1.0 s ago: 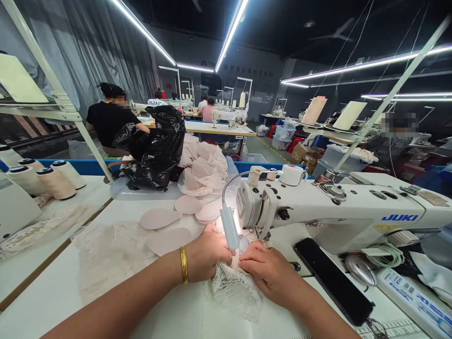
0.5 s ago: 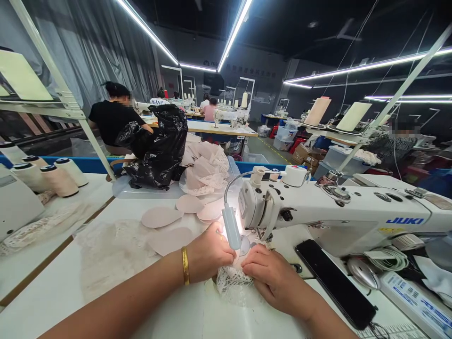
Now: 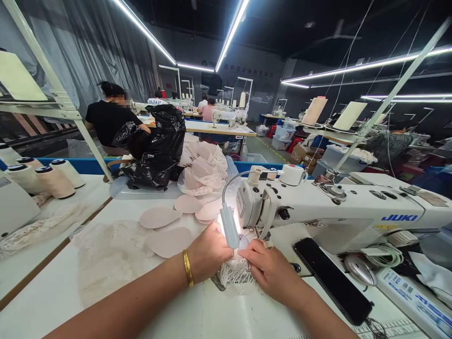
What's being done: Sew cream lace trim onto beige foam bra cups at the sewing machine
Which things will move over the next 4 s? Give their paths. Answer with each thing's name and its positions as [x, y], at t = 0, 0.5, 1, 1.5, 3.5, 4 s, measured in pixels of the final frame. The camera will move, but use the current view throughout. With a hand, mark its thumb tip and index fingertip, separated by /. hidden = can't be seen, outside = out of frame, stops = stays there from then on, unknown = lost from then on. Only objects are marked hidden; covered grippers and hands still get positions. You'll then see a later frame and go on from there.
beige foam bra cup with cream lace trim: [235, 269] [233, 267] [235, 269] [240, 261] [240, 262] [235, 264]
right hand: [255, 261]/[244, 264] [254, 260]/[236, 253] [257, 262]/[239, 259] [258, 250]/[246, 245] [257, 256]/[240, 254] [256, 262]/[236, 259]

